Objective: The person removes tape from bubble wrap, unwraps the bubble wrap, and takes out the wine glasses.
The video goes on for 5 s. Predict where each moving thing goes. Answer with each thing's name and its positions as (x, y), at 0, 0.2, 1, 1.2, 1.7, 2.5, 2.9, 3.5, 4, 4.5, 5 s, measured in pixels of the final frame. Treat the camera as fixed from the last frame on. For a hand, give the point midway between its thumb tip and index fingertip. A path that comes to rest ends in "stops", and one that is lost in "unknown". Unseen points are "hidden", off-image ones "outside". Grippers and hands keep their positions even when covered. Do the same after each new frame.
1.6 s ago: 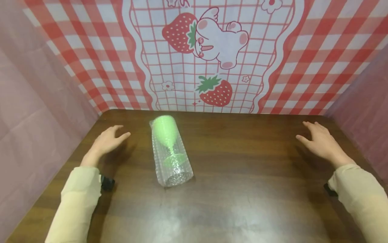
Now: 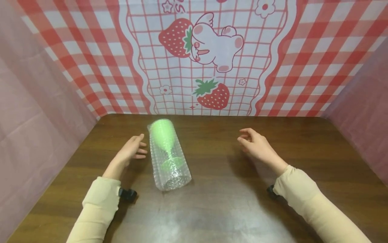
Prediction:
green wine glass in bubble wrap: (169, 155) (169, 155) (169, 155) (169, 155) (169, 155) (169, 155) (172, 155) (180, 157) (188, 162) (194, 167) (199, 168)
left hand: (147, 136) (148, 136) (153, 134) (155, 135) (159, 137) (163, 140) (165, 140) (171, 142) (179, 146) (184, 148) (191, 147)
right hand: (242, 134) (235, 134) (210, 135) (204, 137) (193, 145) (185, 148) (185, 149) (190, 149) (196, 147) (203, 144) (208, 144)

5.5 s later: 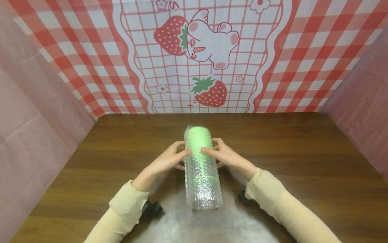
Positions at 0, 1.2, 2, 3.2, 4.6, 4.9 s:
green wine glass in bubble wrap: (202, 167) (209, 170) stops
left hand: (193, 146) (201, 148) (203, 149) (205, 132) (215, 136) (213, 136)
right hand: (210, 144) (218, 144) stops

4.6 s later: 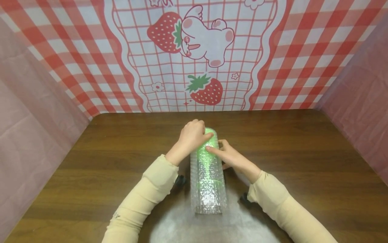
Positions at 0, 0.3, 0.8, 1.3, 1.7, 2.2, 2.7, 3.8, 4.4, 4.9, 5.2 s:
green wine glass in bubble wrap: (207, 170) (207, 170) (206, 170) (207, 170) (207, 170) (206, 170) (207, 170) (207, 174) (209, 182) stops
left hand: (211, 135) (209, 135) (207, 135) (207, 133) (212, 134) (208, 130) (206, 133) (204, 133) (208, 140) stops
right hand: (215, 144) (215, 144) (215, 144) (215, 144) (215, 144) (214, 144) (214, 144) (216, 147) (217, 153) stops

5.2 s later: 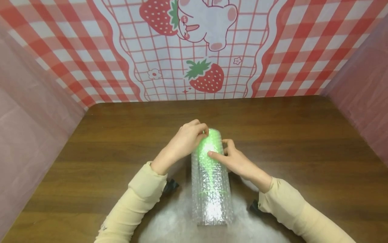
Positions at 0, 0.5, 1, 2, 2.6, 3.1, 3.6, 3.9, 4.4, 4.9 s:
left hand: (210, 134) (203, 134) (205, 135) stops

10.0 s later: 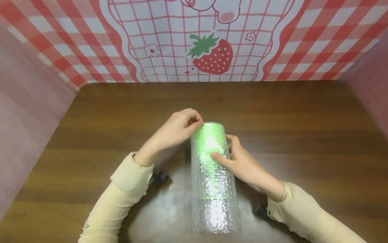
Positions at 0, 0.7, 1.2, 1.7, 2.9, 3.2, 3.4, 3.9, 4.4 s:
left hand: (206, 125) (210, 131) (209, 131) (208, 132) (209, 129) (210, 129) (212, 131) (209, 131) (208, 132)

